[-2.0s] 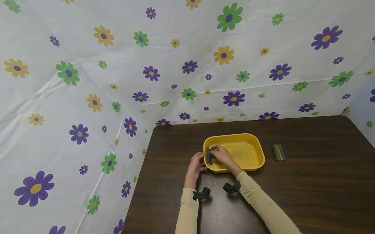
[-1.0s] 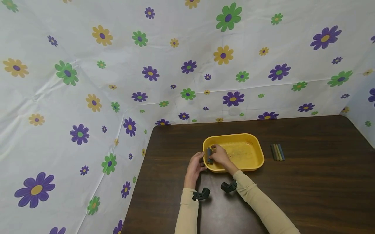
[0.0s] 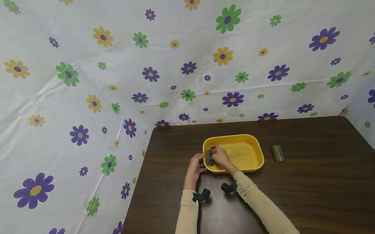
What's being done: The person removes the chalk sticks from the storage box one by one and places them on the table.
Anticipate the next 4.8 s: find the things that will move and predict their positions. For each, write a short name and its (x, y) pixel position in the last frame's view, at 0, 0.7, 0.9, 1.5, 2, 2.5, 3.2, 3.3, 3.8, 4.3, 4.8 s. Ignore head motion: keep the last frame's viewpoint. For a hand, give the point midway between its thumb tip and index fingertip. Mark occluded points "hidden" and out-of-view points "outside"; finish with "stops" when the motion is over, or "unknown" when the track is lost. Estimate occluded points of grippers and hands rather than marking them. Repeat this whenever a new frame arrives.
dark green chalk stick: (211, 157) (213, 156) (213, 155) (216, 152) (222, 149) (229, 146) (237, 144) (238, 144) (246, 141) (252, 142) (262, 143)
right hand: (211, 154) (213, 153) (213, 153) (215, 148) (222, 144) (230, 142) (238, 139) (239, 139) (247, 137) (253, 136) (264, 136)

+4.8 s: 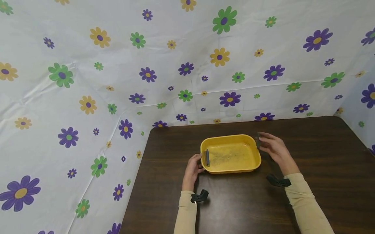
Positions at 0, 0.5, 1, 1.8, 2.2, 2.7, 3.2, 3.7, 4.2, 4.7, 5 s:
dark green chalk stick: (259, 142) (265, 143) (272, 145) (281, 150) stops
right hand: (261, 136) (268, 137) (275, 139) (283, 144) (285, 146) (286, 148) (285, 148) (288, 147) (284, 142) (278, 140) (273, 138)

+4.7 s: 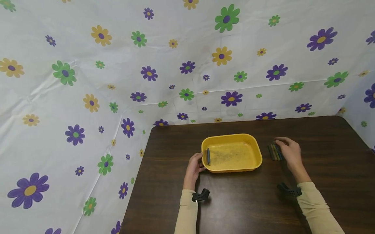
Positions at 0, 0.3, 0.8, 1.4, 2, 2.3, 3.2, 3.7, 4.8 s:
right hand: (280, 140) (275, 138) (269, 138) (262, 139) (254, 139) (248, 140) (235, 144) (228, 146) (217, 149)

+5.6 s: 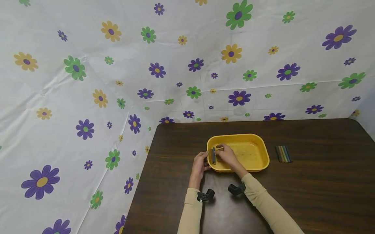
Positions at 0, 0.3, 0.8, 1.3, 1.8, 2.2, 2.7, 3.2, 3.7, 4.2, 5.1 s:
blue chalk stick: (214, 155) (214, 155) (214, 155) (214, 155) (215, 154) (216, 152) (223, 147) (232, 144) (243, 142) (255, 141) (269, 142)
right hand: (216, 151) (215, 150) (214, 151) (213, 152) (214, 150) (215, 149) (222, 142) (232, 138) (243, 137) (256, 135) (270, 136)

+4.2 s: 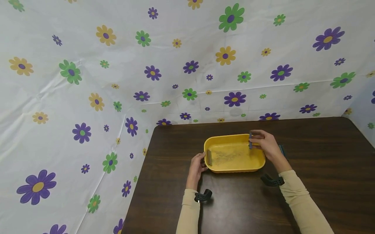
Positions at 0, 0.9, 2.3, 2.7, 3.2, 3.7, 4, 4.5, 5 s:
blue chalk stick: (251, 141) (264, 141) (287, 148) (289, 151) stops
right hand: (251, 136) (265, 136) (290, 143) (292, 146) (293, 147) (296, 145) (294, 141) (285, 138) (277, 136)

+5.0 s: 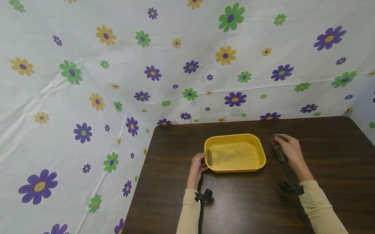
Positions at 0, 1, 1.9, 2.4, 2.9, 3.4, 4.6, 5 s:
right hand: (278, 136) (265, 136) (255, 137) (248, 138) (241, 139) (234, 142) (218, 151) (214, 153)

